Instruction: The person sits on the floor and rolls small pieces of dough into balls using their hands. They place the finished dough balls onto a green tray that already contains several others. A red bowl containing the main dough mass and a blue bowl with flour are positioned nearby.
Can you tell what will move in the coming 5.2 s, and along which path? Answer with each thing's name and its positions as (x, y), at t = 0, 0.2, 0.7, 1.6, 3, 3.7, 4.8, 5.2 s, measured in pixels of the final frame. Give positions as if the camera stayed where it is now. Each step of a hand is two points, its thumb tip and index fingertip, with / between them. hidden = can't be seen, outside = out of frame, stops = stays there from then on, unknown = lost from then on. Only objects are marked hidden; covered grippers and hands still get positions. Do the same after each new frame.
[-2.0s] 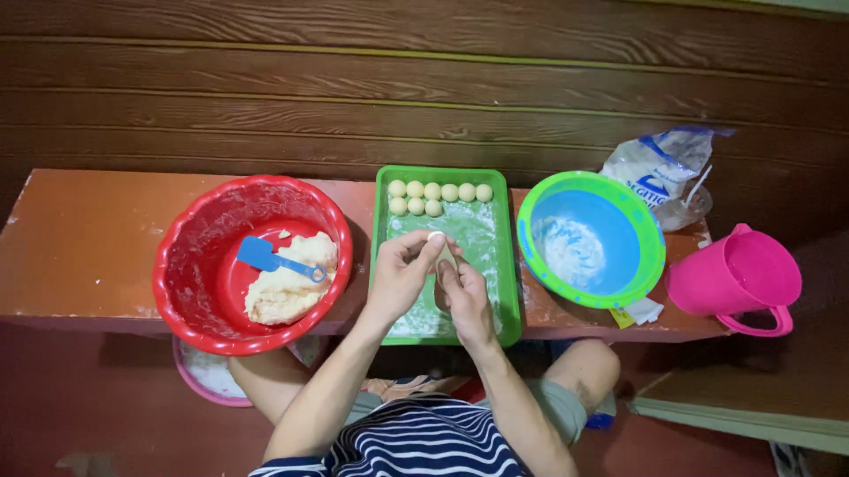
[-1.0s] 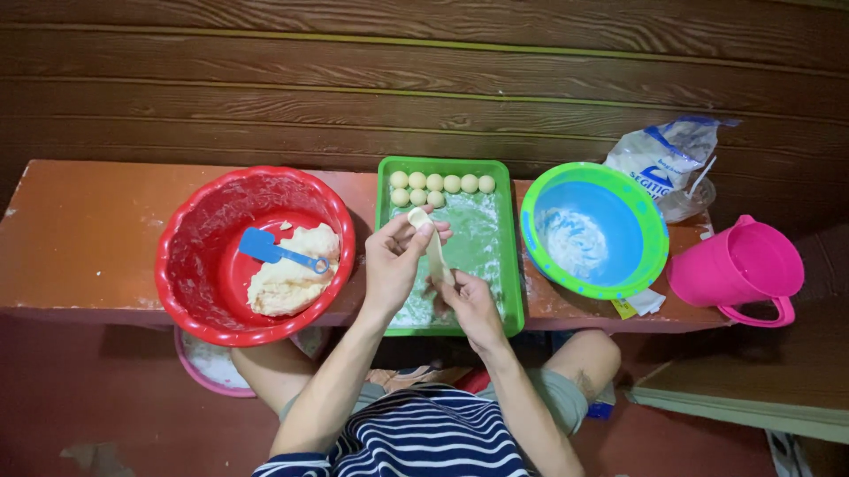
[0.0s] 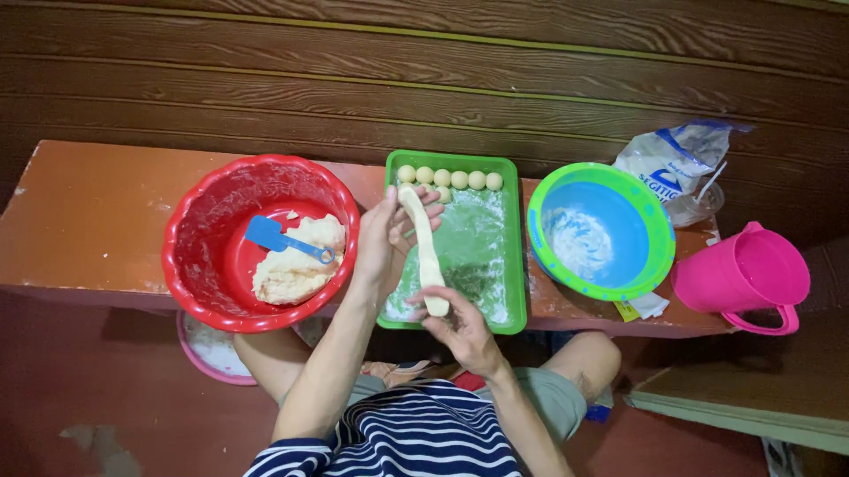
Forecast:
small piece of dough: (426, 249) (433, 246) (443, 243) (449, 268) (424, 261) (436, 253) (451, 254) (444, 252)
left hand: (397, 190)/(422, 188) (397, 197)/(434, 198) (457, 243)/(463, 235) (457, 250)/(474, 259) (412, 218)/(431, 214) (411, 217)/(460, 221) (459, 240)/(467, 263) (452, 239)/(469, 263)
right hand: (428, 318)/(421, 292) (440, 301)/(422, 275) (450, 250)/(462, 220) (446, 263)/(437, 282) (433, 295)/(443, 274) (441, 287)/(439, 273) (454, 264)/(437, 277) (442, 270)/(440, 290)

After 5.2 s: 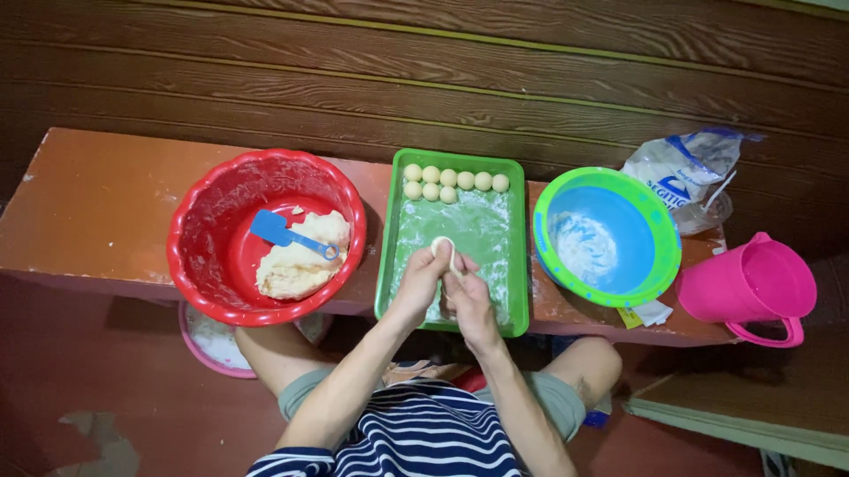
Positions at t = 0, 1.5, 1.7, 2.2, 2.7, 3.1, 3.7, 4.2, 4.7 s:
small piece of dough: (447, 253) (422, 264) (449, 262) (420, 248) (426, 255) (434, 258) hidden hidden hidden
left hand: (455, 240)/(471, 265) (405, 216)/(418, 204) (436, 239)/(455, 221) (426, 241)/(435, 243) (411, 226)/(427, 246) (435, 244)/(448, 217) (437, 244)/(452, 213) (445, 294)/(449, 215) (441, 262)/(451, 211)
right hand: (444, 271)/(441, 291) (431, 305)/(414, 292) (436, 275)/(449, 253) (474, 257)/(474, 244) (470, 256)/(467, 241) (434, 262)/(439, 253) (452, 257)/(462, 216) (469, 282)/(475, 216) (476, 279)/(479, 200)

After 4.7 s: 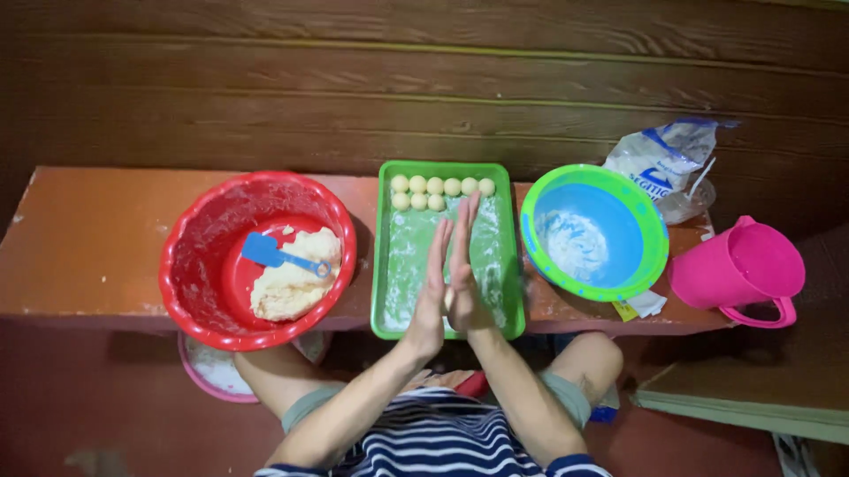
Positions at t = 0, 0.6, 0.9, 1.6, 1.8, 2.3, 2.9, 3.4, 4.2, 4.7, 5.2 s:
small piece of dough: hidden hidden (460, 293) (442, 285) (469, 293) (466, 299) (449, 278) (450, 271) (427, 265) (437, 257) (424, 253)
left hand: (428, 269)/(437, 218) (401, 247)/(421, 192) (437, 281)/(443, 219) (423, 249)/(425, 197) (461, 313)/(459, 238) (461, 348)/(458, 245) (436, 311)/(452, 233) (462, 285)/(464, 253) (425, 233)/(441, 245) (433, 244)/(447, 242) (424, 235)/(440, 237)
right hand: (464, 283)/(461, 205) (447, 322)/(451, 233) (488, 278)/(476, 209) (448, 288)/(451, 237) (498, 239)/(490, 186) (462, 260)/(480, 204) (472, 253)/(455, 186) (496, 217)/(510, 183) (422, 275)/(414, 272) (430, 252)/(426, 283) (422, 262)/(416, 288)

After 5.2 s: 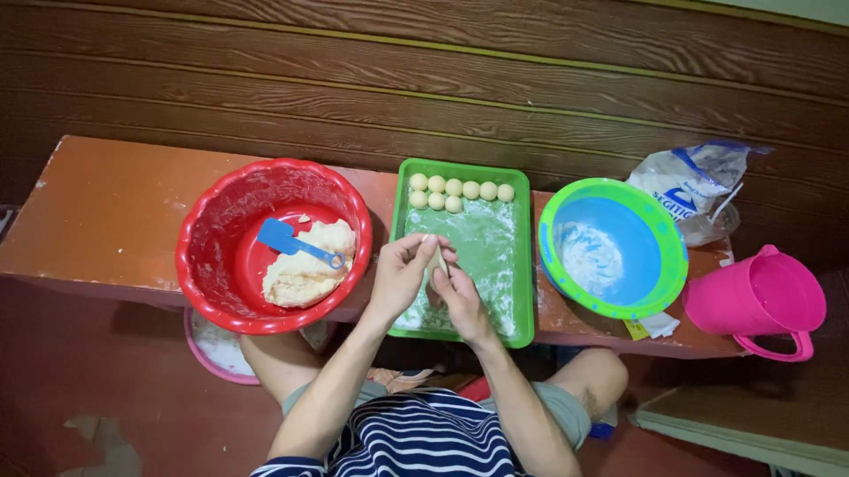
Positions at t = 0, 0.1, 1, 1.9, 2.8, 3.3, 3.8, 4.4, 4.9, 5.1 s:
small piece of dough: (439, 257) (441, 259) (428, 255) (416, 262) (436, 264) (438, 261) (424, 270) (443, 283) hidden hidden
left hand: (442, 239)/(457, 243) (437, 239)/(452, 239) (430, 234)/(429, 214) (398, 216)/(407, 206) (429, 254)/(445, 238) (441, 262)/(449, 243) (420, 262)/(432, 252) (449, 276)/(443, 230) (438, 265)/(451, 225) (450, 288)/(454, 215)
right hand: (436, 266)/(427, 291) (439, 266)/(429, 285) (429, 282)/(423, 270) (431, 298)/(444, 278) (432, 285)/(439, 263) (438, 270)/(449, 263) (457, 274)/(459, 270) (480, 266)/(470, 251) (446, 289)/(458, 237) (451, 285)/(462, 232)

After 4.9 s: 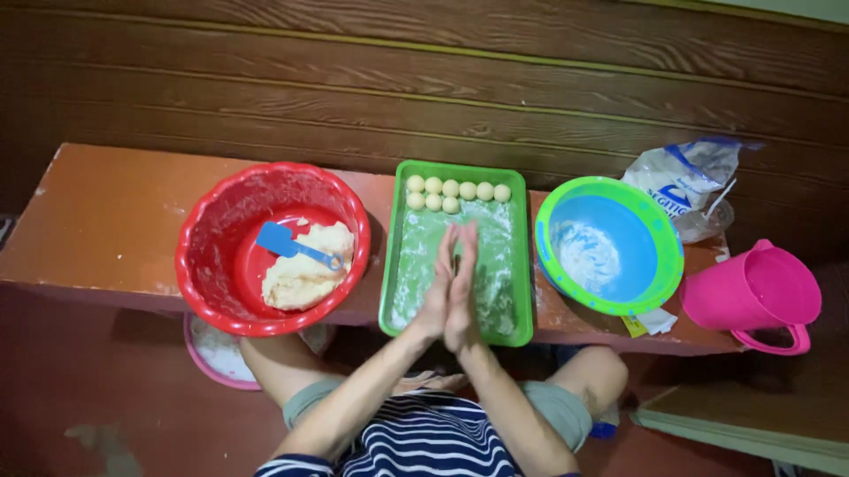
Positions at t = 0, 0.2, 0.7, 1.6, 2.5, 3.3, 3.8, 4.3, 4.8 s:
small piece of dough: hidden hidden hidden hidden (455, 299) hidden hidden hidden (438, 307)
left hand: (439, 258)/(452, 219) (452, 278)/(455, 208) (434, 264)/(430, 215) (451, 252)/(450, 209) (421, 236)/(468, 215) (408, 237)/(468, 218) (400, 231)/(457, 212) (414, 236)/(483, 228) (393, 240)/(462, 217)
right hand: (448, 281)/(459, 230) (453, 277)/(463, 225) (456, 259)/(464, 212) (463, 270)/(477, 214) (450, 316)/(466, 239) (395, 356)/(424, 256) (412, 353)/(418, 272) (425, 303)/(437, 230) (408, 324)/(421, 257)

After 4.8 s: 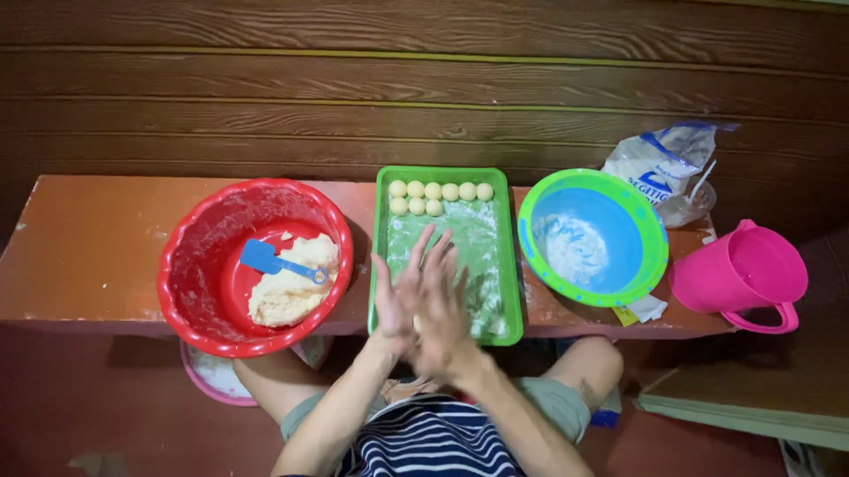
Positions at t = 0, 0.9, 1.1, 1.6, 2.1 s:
small piece of dough: (418, 322) (417, 307) (387, 304) hidden hidden
left hand: (367, 258)/(437, 228) (428, 277)/(436, 295) (413, 293)/(396, 318) (424, 301)/(408, 315) (426, 302)/(411, 316)
right hand: (390, 341)/(397, 272) (496, 248)/(498, 226) (679, 182)/(672, 167) (668, 163)/(663, 160) (662, 169)/(663, 168)

